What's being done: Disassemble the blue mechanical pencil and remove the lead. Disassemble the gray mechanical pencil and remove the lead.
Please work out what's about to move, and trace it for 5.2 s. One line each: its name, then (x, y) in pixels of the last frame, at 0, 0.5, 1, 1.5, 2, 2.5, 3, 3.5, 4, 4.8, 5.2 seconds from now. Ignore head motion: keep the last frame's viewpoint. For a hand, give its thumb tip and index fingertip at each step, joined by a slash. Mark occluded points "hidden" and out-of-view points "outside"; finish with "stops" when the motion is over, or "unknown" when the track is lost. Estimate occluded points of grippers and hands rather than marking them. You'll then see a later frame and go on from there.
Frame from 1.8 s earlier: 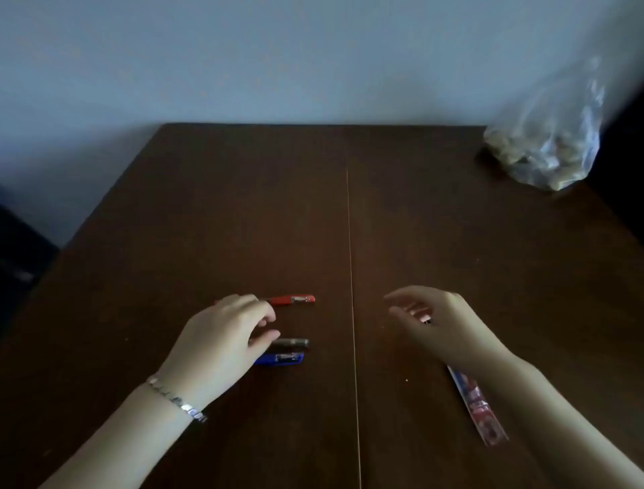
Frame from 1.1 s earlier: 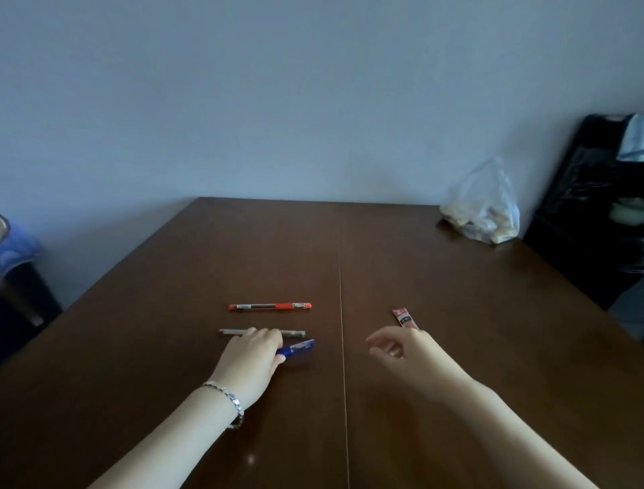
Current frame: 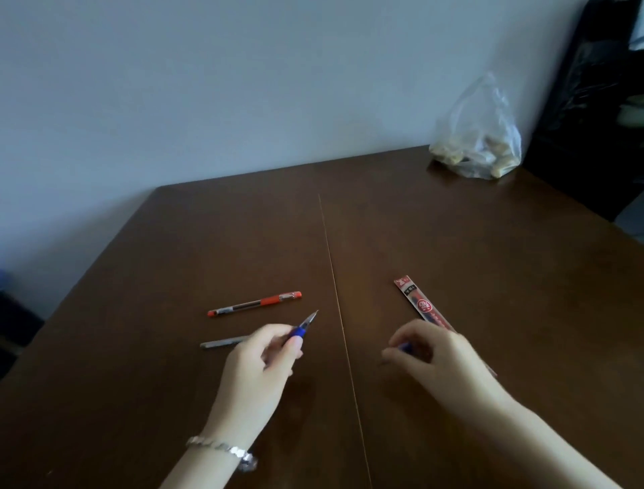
blue-grip pen barrel: (286, 341) (330, 344) (356, 378) (358, 372) (349, 365) (351, 370) (301, 400) (227, 438) (206, 452) stops
gray translucent pen barrel: (229, 342) (229, 342) (229, 342) (229, 342) (229, 342) (229, 342) (229, 342) (229, 342) (267, 335) (343, 364) (296, 362)
blue pen cap: (404, 348) (380, 372) stops
gray translucent pen cap: (286, 332) (286, 332) (286, 332) (286, 332) (286, 332) (286, 332) (286, 332) (286, 332) (287, 332) (384, 332) (391, 324)
dark metal pen tip cone: (310, 319) (352, 311) (364, 311) (378, 311) (365, 319) (372, 323) (363, 341) (391, 329) (393, 338) stops
left hand: (298, 337)/(306, 330) (343, 333)/(346, 322) (365, 355)/(371, 348) (362, 336)/(373, 337) (356, 330)/(363, 327) (357, 342)/(363, 337) (339, 359)/(347, 348) (301, 382)/(308, 363) (269, 329)/(269, 313) (341, 367)/(348, 381) (301, 360)/(307, 349)
right hand: (382, 350)/(386, 346) (357, 315)/(349, 321) (369, 322)/(352, 335) (369, 321)/(351, 334) (365, 316)/(349, 326) (353, 325)/(346, 328) (356, 350)/(352, 341) (393, 332)/(383, 321) (410, 355)/(396, 343) (372, 322)/(366, 340) (391, 312)/(392, 307)

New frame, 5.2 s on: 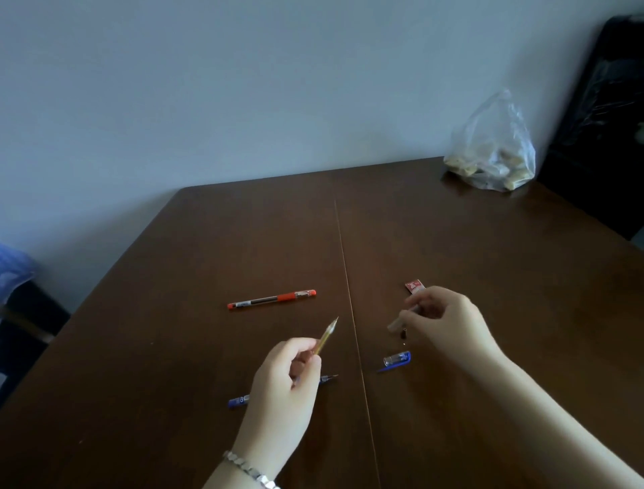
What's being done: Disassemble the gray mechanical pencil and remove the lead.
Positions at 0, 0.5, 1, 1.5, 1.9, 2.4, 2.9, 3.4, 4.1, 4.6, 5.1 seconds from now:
gray translucent pen barrel: (312, 351) (327, 346) (358, 343) (355, 385) (393, 376) (386, 388) (367, 353) (387, 383) (344, 350) (343, 356) (305, 359)
gray translucent pen cap: (401, 322) (369, 320) stops
clear pen tip cone: (333, 325) (347, 318) (356, 313) (365, 308) (374, 304) (349, 334) (344, 320) (358, 317) (384, 324) (382, 338) (400, 296)
left hand: (316, 350)/(323, 339) (330, 351)/(334, 344) (370, 345)/(366, 350) (379, 335)/(382, 355) (324, 306)/(346, 305) (345, 328)/(366, 330) (348, 331)/(366, 319) (364, 331)/(361, 309) (341, 354)/(350, 348) (340, 359)/(345, 349) (303, 360)/(308, 347)
right hand: (402, 312)/(403, 306) (361, 322)/(361, 315) (374, 319)/(359, 329) (383, 305)/(356, 322) (377, 321)/(361, 345) (352, 338)/(343, 372) (355, 335)/(339, 357) (362, 334)/(346, 350) (374, 327)/(368, 325) (375, 337)/(369, 336) (397, 305)/(395, 300)

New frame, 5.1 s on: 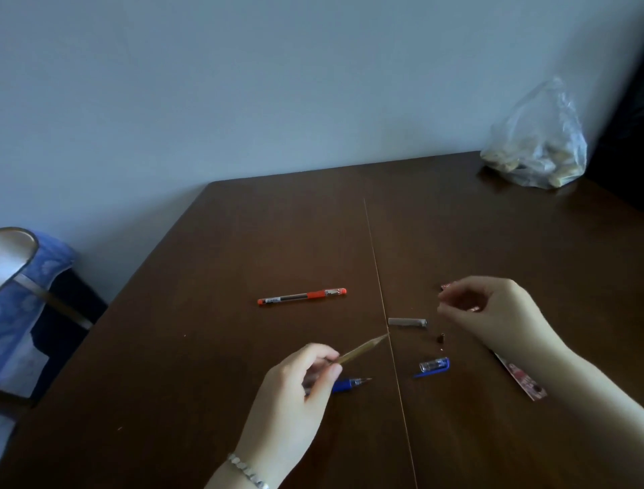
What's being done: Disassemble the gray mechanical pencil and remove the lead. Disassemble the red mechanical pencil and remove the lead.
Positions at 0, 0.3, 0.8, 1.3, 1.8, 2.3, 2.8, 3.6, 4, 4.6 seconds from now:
gray translucent pen barrel: (339, 361) (312, 350) (332, 357) (318, 382) stops
red-grip pen barrel: (302, 296) (302, 296) (302, 296) (312, 295) (383, 371) (249, 299) (332, 341) (406, 356) (412, 340) (405, 357)
red pen cap: (335, 292) (335, 292) (335, 292) (338, 291) (401, 367) (502, 298) (397, 297) stops
clear pen tip cone: (443, 299) (427, 312) (434, 314) stops
silver metal pen tip cone: hidden hidden hidden hidden hidden (276, 280) (367, 321) (407, 317) (432, 314) (434, 327)
left hand: (339, 362)/(344, 349) (317, 355)/(323, 350) (326, 334)/(328, 325) (316, 289)/(314, 287) (395, 380)/(390, 365) (265, 289)/(267, 301) (347, 326)/(347, 316) (413, 356)/(424, 344) (414, 339)/(427, 352) (411, 354)/(427, 354)
right hand: (438, 309)/(436, 304) (433, 309)/(420, 311) (468, 345)/(460, 328) (451, 367)/(445, 359) (394, 361)/(382, 365) (487, 318)/(473, 310) (389, 299)/(385, 294) (419, 323)/(398, 339) (429, 325)/(397, 320) (416, 338)/(400, 334)

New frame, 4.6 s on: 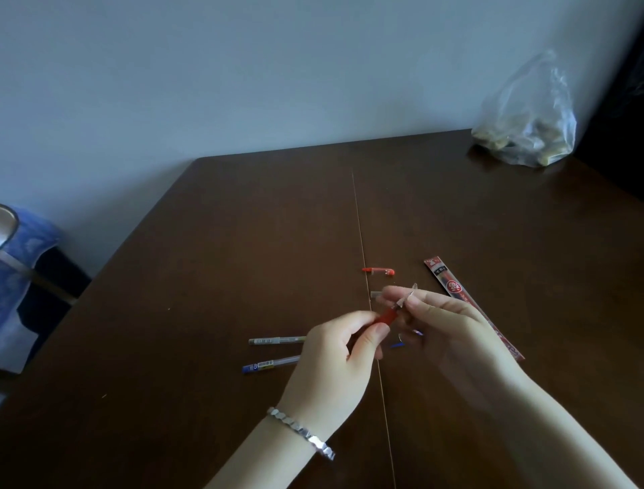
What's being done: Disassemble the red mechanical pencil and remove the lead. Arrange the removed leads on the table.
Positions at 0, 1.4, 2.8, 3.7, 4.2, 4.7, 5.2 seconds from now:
gray translucent pen barrel: (282, 340) (282, 340) (282, 340) (282, 340) (304, 343) (316, 341) (264, 324)
red-grip pen barrel: (378, 323) (384, 325) (270, 327) (293, 311) (286, 310) stops
silver metal pen tip cone: (409, 294) (407, 310) (411, 272) stops
dark red pen refill: hidden hidden (378, 269) (327, 261) stops
gold pen refill: hidden hidden hidden hidden hidden (362, 330) (370, 249)
left hand: (386, 321)/(402, 321) (392, 320)/(402, 314) (290, 320)/(292, 306) (307, 312)/(314, 295) (306, 346)/(311, 338) (327, 341)/(330, 336) (271, 332)/(274, 325)
right hand: (390, 305)/(376, 302) (400, 307)/(394, 318) (419, 264)/(407, 262) (396, 285)/(389, 266) (395, 331)/(383, 315) (362, 341)/(350, 326) (414, 248)/(404, 246)

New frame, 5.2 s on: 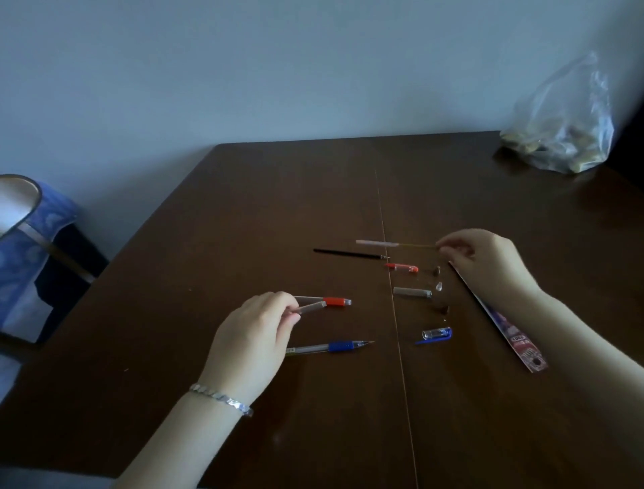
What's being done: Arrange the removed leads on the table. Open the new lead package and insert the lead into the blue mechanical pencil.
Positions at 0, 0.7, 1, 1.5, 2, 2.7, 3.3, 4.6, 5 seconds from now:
blue-grip pen barrel: (318, 349) (318, 349) (329, 347) (347, 356) (312, 341) (314, 330) (323, 322) (320, 367) (320, 367)
gray translucent pen barrel: (300, 310) (324, 315) (310, 310) stops
red refill package: (503, 325) (503, 325) (503, 325) (503, 325) (503, 325) (505, 315) (506, 308) (413, 328) (396, 327)
gold pen refill: (399, 244) (359, 250) stops
clear pen refill with dark tip: hidden hidden hidden hidden (414, 314) (371, 248) stops
left hand: (297, 319)/(300, 313) (323, 317)/(325, 307) (325, 359)/(324, 336) (344, 362)/(344, 357) (319, 343)/(316, 331) (314, 331)/(319, 319) (311, 343)/(319, 319) (355, 303)/(352, 299) (335, 292)/(337, 288)
right hand: (444, 246)/(433, 244) (423, 301)/(411, 286) (409, 338)/(394, 318) (372, 347)/(358, 335) (460, 315)/(447, 307) (407, 248)/(401, 246) (504, 324)/(513, 308) (455, 336)/(451, 338) (437, 337)/(433, 326)

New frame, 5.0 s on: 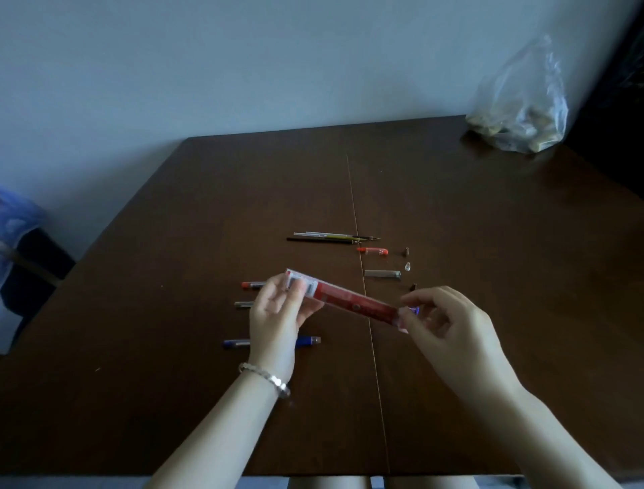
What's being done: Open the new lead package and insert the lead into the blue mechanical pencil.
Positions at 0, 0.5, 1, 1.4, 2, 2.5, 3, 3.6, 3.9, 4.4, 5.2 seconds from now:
blue-grip pen barrel: (272, 343) (267, 320) (281, 299) (286, 300) (286, 300) (286, 300) (286, 300) (305, 300) (321, 293) (336, 309) (353, 322)
red refill package: (347, 299) (227, 351) (233, 376) (252, 401) (329, 340) (342, 340) (301, 340) (284, 362) stops
dark blue pen refill: hidden hidden hidden hidden hidden hidden (417, 288) (438, 316) (422, 297) (411, 306) (390, 315)
left hand: (303, 277)/(305, 272) (218, 261)/(232, 263) (248, 288)/(255, 290) (292, 311)/(301, 318) (351, 326)/(356, 350) (359, 334)/(365, 333) (329, 335)/(329, 325) (309, 293)/(309, 278) (325, 300)/(325, 285) (338, 317)/(343, 294) (359, 326)/(365, 308)
right hand: (401, 312)/(397, 302) (296, 314)/(287, 295) (307, 291)/(303, 279) (307, 311)/(300, 283) (359, 320)/(370, 314) (362, 338)/(349, 332) (478, 255)/(473, 269) (428, 271)/(418, 265) (407, 294)/(390, 281) (385, 307)/(371, 297) (398, 300)/(397, 288)

